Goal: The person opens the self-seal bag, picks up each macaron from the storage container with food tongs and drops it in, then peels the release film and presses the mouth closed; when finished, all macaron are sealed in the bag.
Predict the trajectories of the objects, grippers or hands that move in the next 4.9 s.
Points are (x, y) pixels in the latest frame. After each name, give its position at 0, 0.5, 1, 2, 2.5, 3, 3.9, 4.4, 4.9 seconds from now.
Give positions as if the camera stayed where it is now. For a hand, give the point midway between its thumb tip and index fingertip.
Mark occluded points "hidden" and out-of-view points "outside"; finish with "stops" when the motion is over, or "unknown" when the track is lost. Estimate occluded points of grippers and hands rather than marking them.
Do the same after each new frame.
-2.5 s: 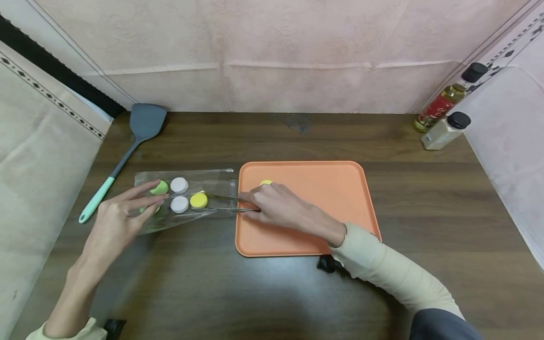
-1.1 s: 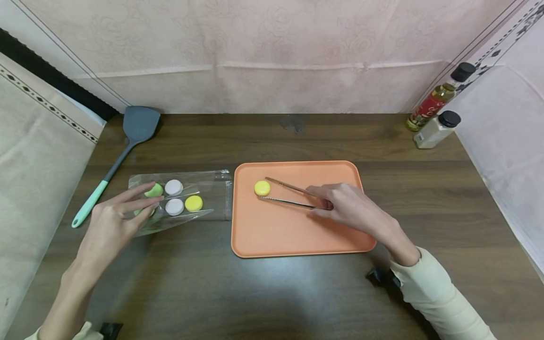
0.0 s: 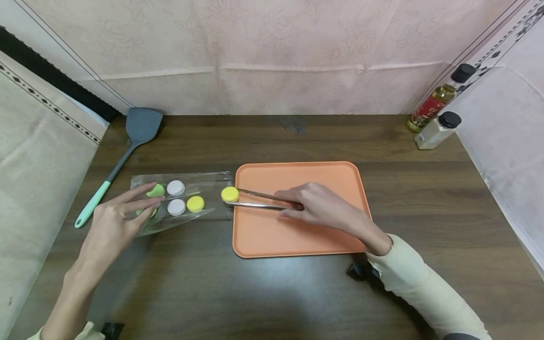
metal food tongs: (280, 202) (256, 197) (244, 196) (291, 206) (406, 208) (414, 222) (408, 219) (400, 215) (400, 215)
clear self-seal bag: (183, 199) (183, 200) (182, 199) (183, 199) (182, 200) (183, 203) (164, 208) stops
yellow macaron: (230, 195) (207, 189) (196, 185) stops
left hand: (158, 204) (158, 204) (159, 204) (163, 203) (165, 205) (166, 205) (224, 173) (212, 166) (203, 174)
right hand: (275, 211) (254, 205) (238, 201) (286, 212) (399, 205) (412, 219) (367, 172) (339, 167) (318, 166)

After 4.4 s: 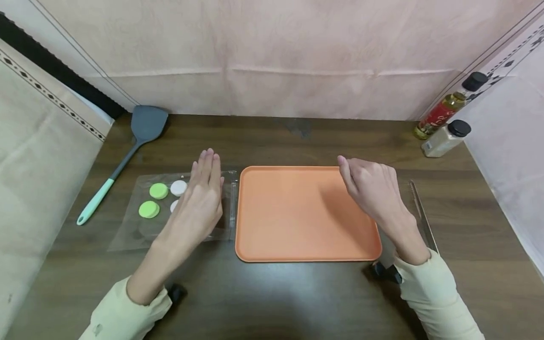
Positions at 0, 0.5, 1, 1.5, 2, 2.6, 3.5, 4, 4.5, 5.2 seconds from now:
clear self-seal bag: (167, 211) (167, 211) (167, 211) (183, 212) (180, 208) (198, 246) (294, 276) (307, 273) (294, 291) (292, 284)
yellow macaron: (201, 206) (201, 206) (201, 206) (201, 206) (201, 206) (221, 243) (314, 290) (325, 275) hidden hidden
yellow macaron: (202, 188) (202, 188) (202, 188) (202, 188) (202, 188) (205, 231) (292, 279) (301, 268) (298, 276) (296, 269)
pale lilac macaron: (178, 188) (178, 188) hidden hidden hidden (198, 224) (270, 276) (281, 268) (280, 271) (282, 273)
pale lilac macaron: (174, 207) (174, 207) (174, 207) (174, 207) (174, 207) (211, 247) (302, 288) (314, 276) hidden hidden
green macaron: (159, 191) (159, 191) (159, 191) (159, 191) (159, 191) (187, 234) (259, 275) (270, 272) stops
green macaron: (149, 210) (149, 210) (149, 210) (149, 210) (167, 229) (190, 254) (287, 293) (299, 288) (300, 291) (298, 284)
left hand: (218, 168) (208, 175) (218, 173) (217, 170) (211, 175) (205, 201) (255, 242) (274, 234) (273, 227) (270, 230)
right hand: (346, 173) (324, 171) (268, 223) (200, 241) (195, 232) (236, 276) (347, 269) (354, 239) (279, 241) (270, 226)

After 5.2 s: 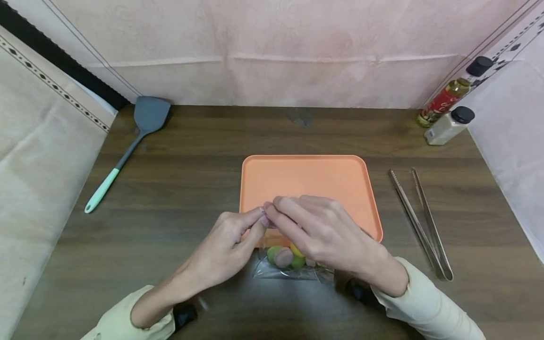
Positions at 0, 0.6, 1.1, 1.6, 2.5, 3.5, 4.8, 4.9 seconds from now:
clear self-seal bag: (291, 256) (292, 256) (292, 256) (292, 256) (291, 256) (296, 243) stops
thin release film strip: hidden hidden hidden hidden hidden (299, 197) (382, 181) (385, 180)
left hand: (272, 216) (268, 229) (262, 233) (262, 235) (261, 239) (273, 222) stops
right hand: (271, 211) (272, 216) (275, 214) (273, 215) (268, 218) (308, 180) (420, 161) (426, 161)

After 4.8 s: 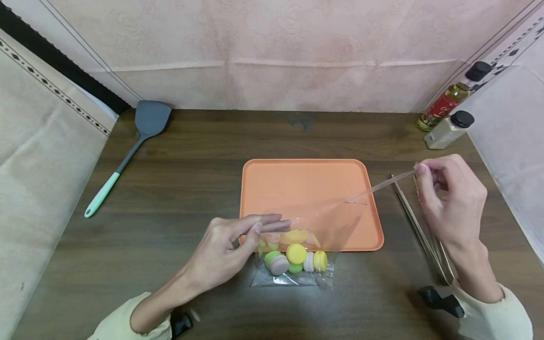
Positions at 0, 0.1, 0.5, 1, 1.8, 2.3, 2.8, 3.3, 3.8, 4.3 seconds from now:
thin release film strip: (382, 185) (386, 184) (392, 183) (398, 182) (406, 213) (397, 218) (375, 193) stops
left hand: (271, 226) (271, 225) (272, 226) (272, 226) (272, 223) (270, 223) (271, 220) (267, 215) (259, 213) (255, 221)
right hand: (421, 165) (427, 165) (434, 163) (441, 162) (396, 183) (381, 185) (377, 177) (330, 215) (327, 206) (338, 220)

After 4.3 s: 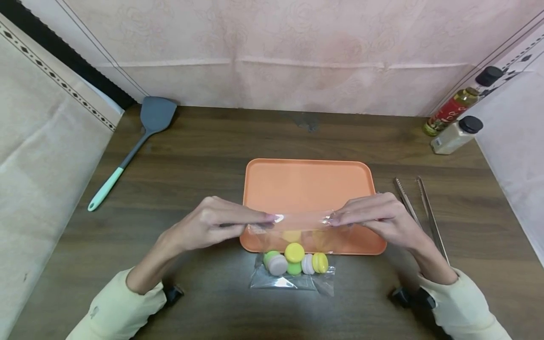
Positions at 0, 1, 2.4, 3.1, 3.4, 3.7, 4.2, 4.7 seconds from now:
clear self-seal bag: (295, 252) (294, 254) (292, 256) (295, 255) (294, 257) (282, 261) (238, 253) (196, 224)
yellow macaron: (320, 263) (318, 264) (319, 266) (319, 266) (319, 266) (305, 266) (264, 262) (222, 241)
yellow macaron: (294, 252) (293, 253) (293, 255) (294, 256) (293, 257) (278, 261) (236, 256) (196, 233)
pale lilac macaron: (278, 264) (277, 265) (276, 267) (276, 267) (276, 269) (261, 272) (219, 269) (176, 244)
pale lilac macaron: (308, 263) (305, 265) (307, 267) (307, 267) (307, 267) (293, 267) (252, 264) (209, 244)
green macaron: (270, 257) (269, 258) (268, 258) (270, 258) (269, 259) (255, 261) (213, 260) hidden
green macaron: (294, 268) (293, 269) (292, 271) (294, 271) (293, 272) (279, 273) (238, 270) (195, 250)
left hand: (257, 221) (272, 221) (269, 215) (269, 220) (264, 224) (245, 233) (190, 224) (155, 182)
right hand: (342, 222) (339, 231) (301, 230) (338, 231) (342, 235) (333, 241) (290, 227) (238, 186)

